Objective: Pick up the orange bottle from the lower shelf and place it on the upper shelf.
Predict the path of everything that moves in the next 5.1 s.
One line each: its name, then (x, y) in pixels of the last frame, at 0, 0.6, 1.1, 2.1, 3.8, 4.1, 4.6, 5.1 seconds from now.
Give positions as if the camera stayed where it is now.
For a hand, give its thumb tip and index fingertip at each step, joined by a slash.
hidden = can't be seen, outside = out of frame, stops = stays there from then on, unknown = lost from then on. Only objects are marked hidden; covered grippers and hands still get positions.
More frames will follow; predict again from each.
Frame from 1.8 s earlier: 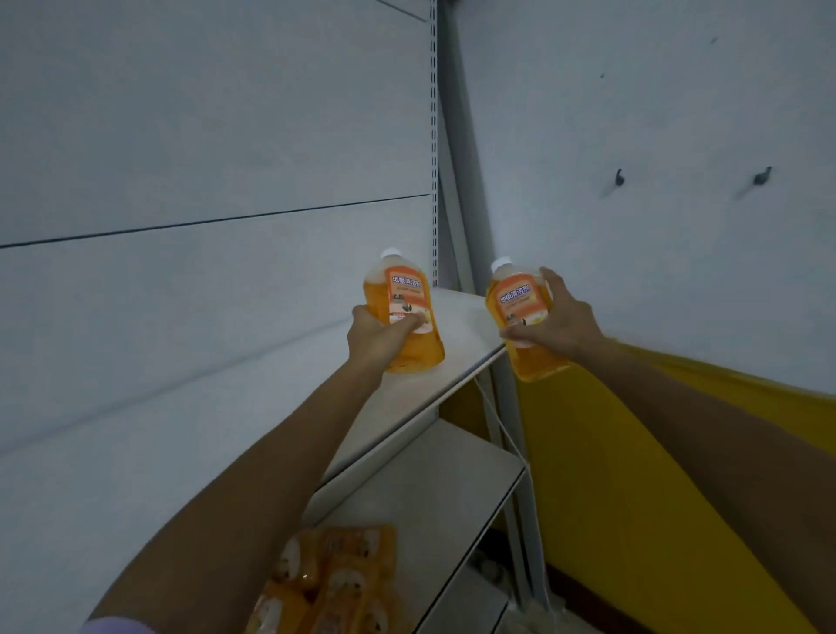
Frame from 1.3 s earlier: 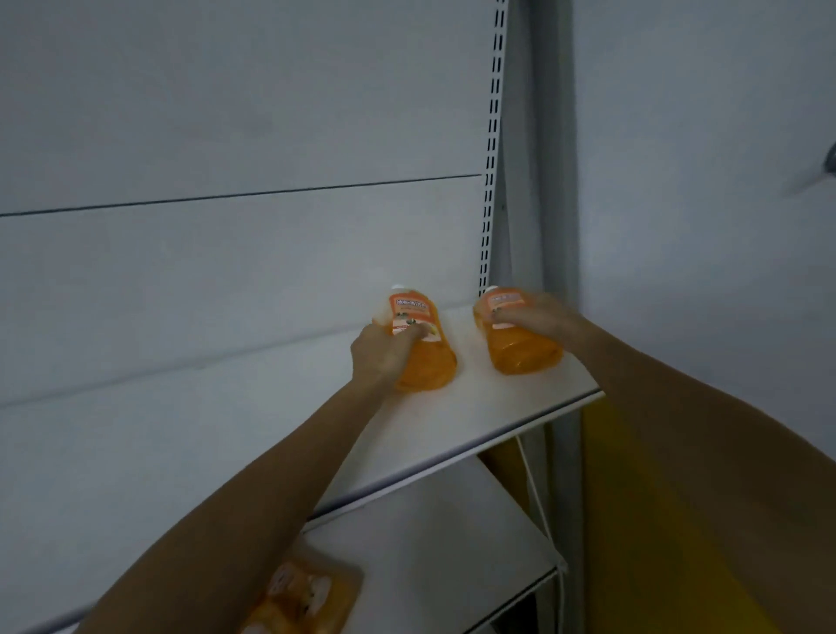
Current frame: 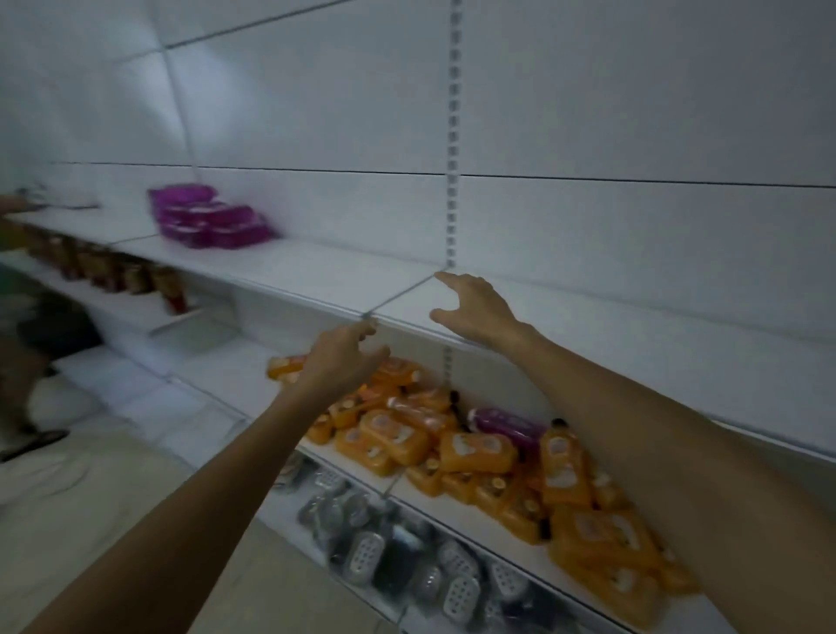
orange bottle with white cap: (287, 366) (287, 366) (287, 366) (287, 366) (245, 391) (229, 386) (249, 381) (310, 413)
orange bottle with white cap: (303, 381) (303, 381) (303, 381) (296, 380) (286, 397) (265, 405) (278, 400) (337, 477)
left hand: (387, 343)/(373, 325) (196, 427)/(198, 420) (206, 375)/(215, 372) (252, 370)/(256, 362) (234, 390)/(239, 386) (221, 383)/(226, 386) (232, 385)/(243, 379) (277, 424)/(321, 377)
right hand: (433, 310)/(440, 271) (279, 388)/(277, 377) (278, 354)/(282, 353) (277, 376)/(289, 363) (261, 384)/(297, 395) (242, 388)/(279, 401) (257, 389)/(300, 385) (306, 456)/(358, 468)

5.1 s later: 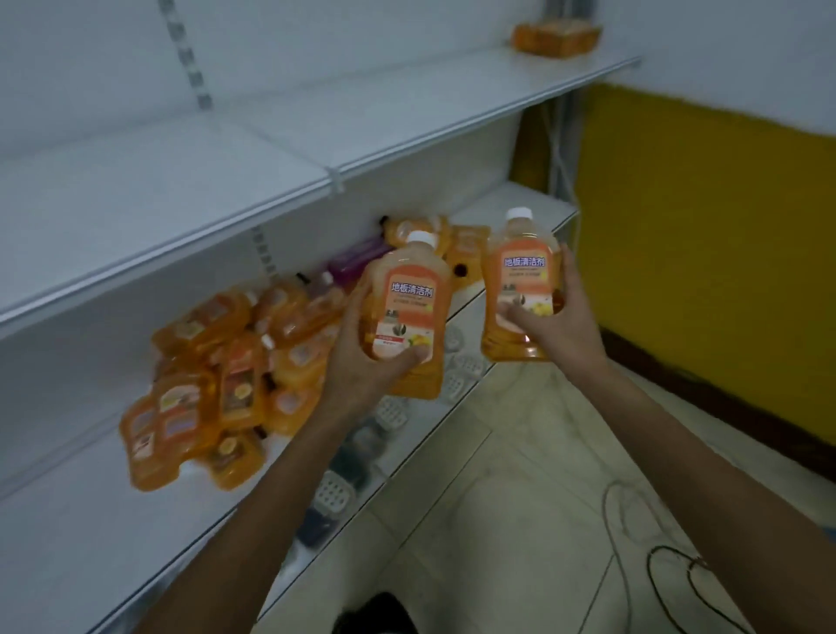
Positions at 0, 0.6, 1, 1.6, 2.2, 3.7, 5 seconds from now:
orange bottle with white cap: (409, 316) (591, 13) (548, 18) (496, 58) (504, 49) stops
orange bottle with white cap: (522, 288) (679, 32) (611, 23) (531, 45) stops
left hand: (424, 347)/(373, 279) (614, 14)/outside (569, 0)/outside (506, 30)/(470, 34) (523, 25)/(497, 18) (288, 400)/(273, 411) unknown
right hand: (499, 306)/(559, 240) (663, 34)/outside (599, 26)/outside (519, 25)/(525, 39) outside (288, 341)/(275, 343) unknown

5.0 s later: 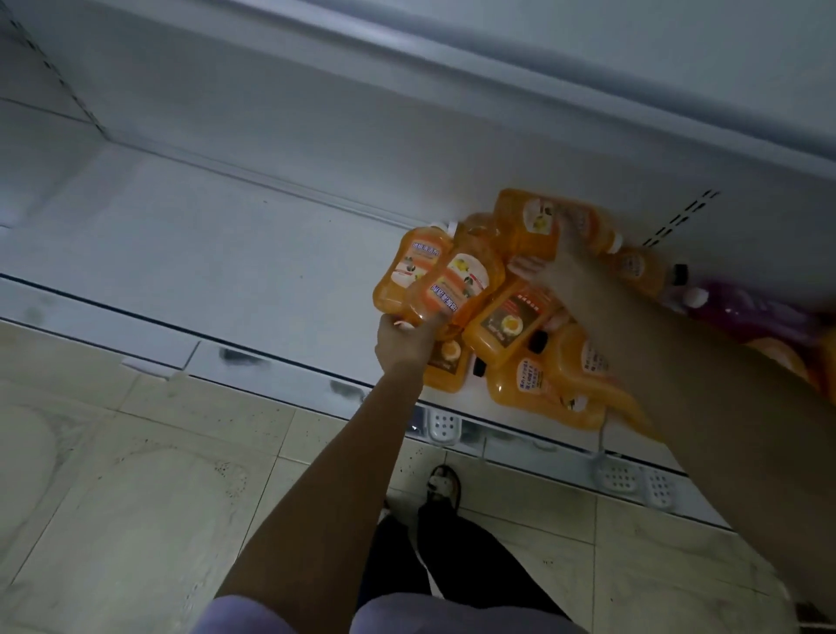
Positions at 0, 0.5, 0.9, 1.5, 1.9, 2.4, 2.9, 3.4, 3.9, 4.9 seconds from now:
orange bottle with white cap: hidden (397, 318) (621, 440) outside hidden hidden outside outside outside outside

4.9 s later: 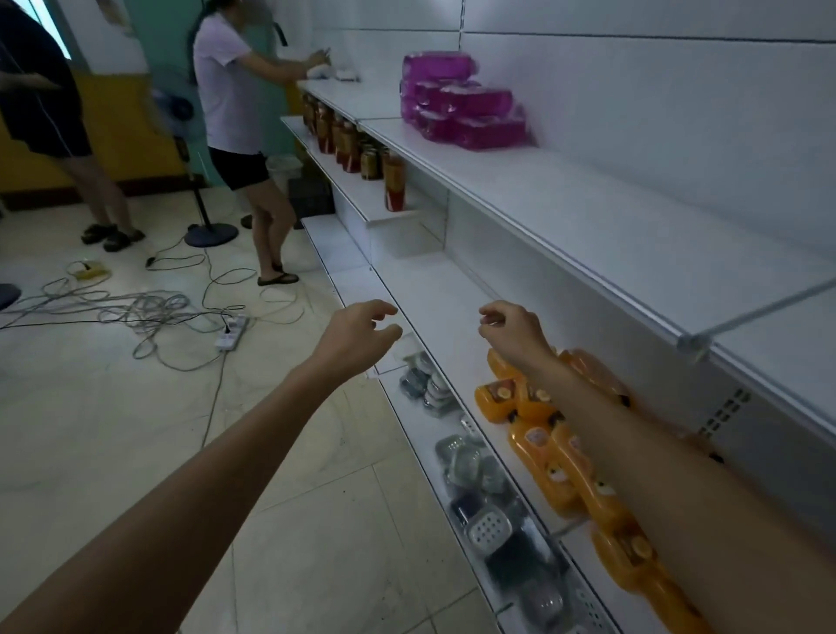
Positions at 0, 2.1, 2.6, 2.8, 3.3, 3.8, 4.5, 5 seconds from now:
orange bottle with white cap: (504, 363) (481, 321) (475, 303) (502, 341) outside hidden hidden hidden
orange bottle with white cap: hidden (564, 326) (525, 353) (553, 402) hidden hidden hidden hidden
left hand: (397, 322)/(396, 303) (487, 319)/(478, 314) (466, 298)/(473, 291) (481, 334)/(499, 326) outside unknown
right hand: (482, 327)/(479, 313) (545, 316)/(577, 320) (528, 332)/(562, 332) (569, 359)/(580, 369) unknown

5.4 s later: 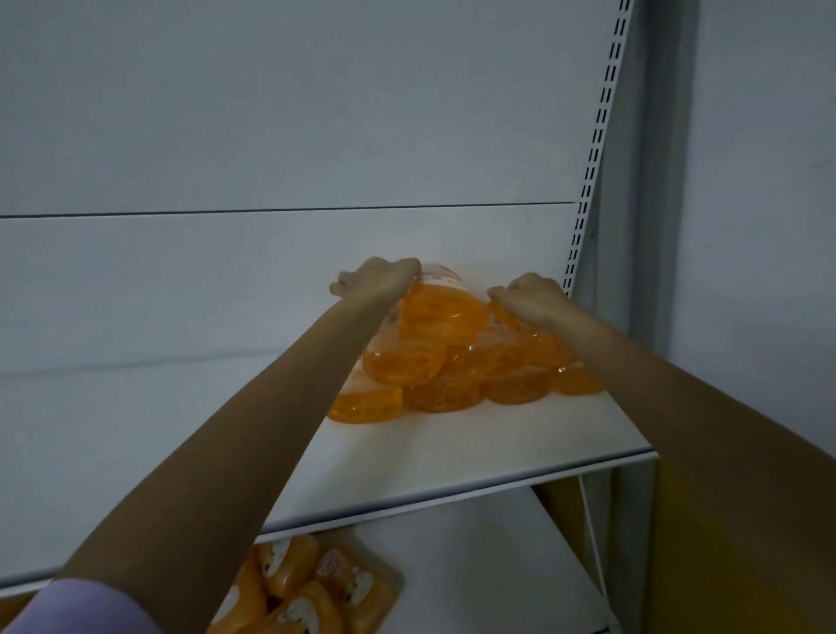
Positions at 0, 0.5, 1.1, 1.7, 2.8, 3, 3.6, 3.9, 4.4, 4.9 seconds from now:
left hand: (413, 259)/(397, 275) (302, 280)/(302, 281) outside unknown
right hand: (490, 287)/(506, 318) (433, 239)/(441, 224) outside outside outside outside outside outside outside unknown

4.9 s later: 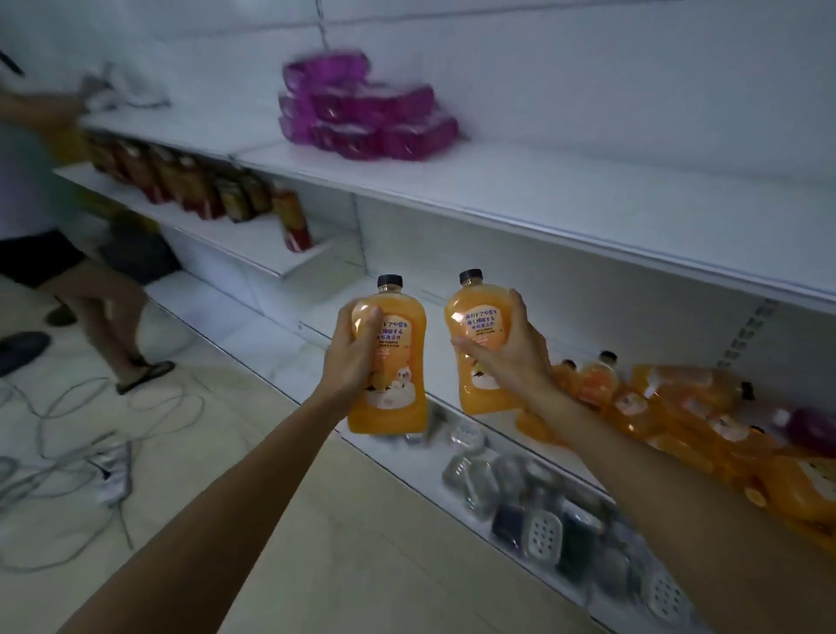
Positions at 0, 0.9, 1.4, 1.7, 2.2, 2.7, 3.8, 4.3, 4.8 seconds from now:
wide orange bottle with black cap: (388, 357) (632, 162) (663, 191) (680, 181) (680, 181) (680, 181) (680, 181) hidden hidden
wide orange bottle with black cap: (485, 344) (767, 156) (769, 193) (787, 179) (787, 179) (787, 179) hidden hidden hidden
slim orange juice bottle: (544, 393) (544, 393) (544, 393) (544, 393) (544, 393) (544, 393) (520, 410) (324, 359) (279, 320)
slim orange juice bottle: (591, 393) (591, 393) (591, 393) (591, 393) (591, 393) (591, 393) (566, 401) (397, 353) (346, 316)
left hand: (373, 304)/(367, 298) (657, 100)/(639, 122) (692, 134)/(657, 157) (697, 128)/(674, 128) (553, 254)/(550, 233) (536, 382)/(532, 361) (529, 427)/(505, 412) (339, 374)/(320, 372) (285, 325)/(269, 327)
right hand: (449, 336)/(505, 285) (727, 119)/(810, 88) (749, 143)/(785, 155) (805, 114)/(827, 105) (646, 208)/(656, 149) (621, 361)/(630, 331) (549, 402)/(580, 360) (383, 359)/(413, 314) (331, 318)/(358, 297)

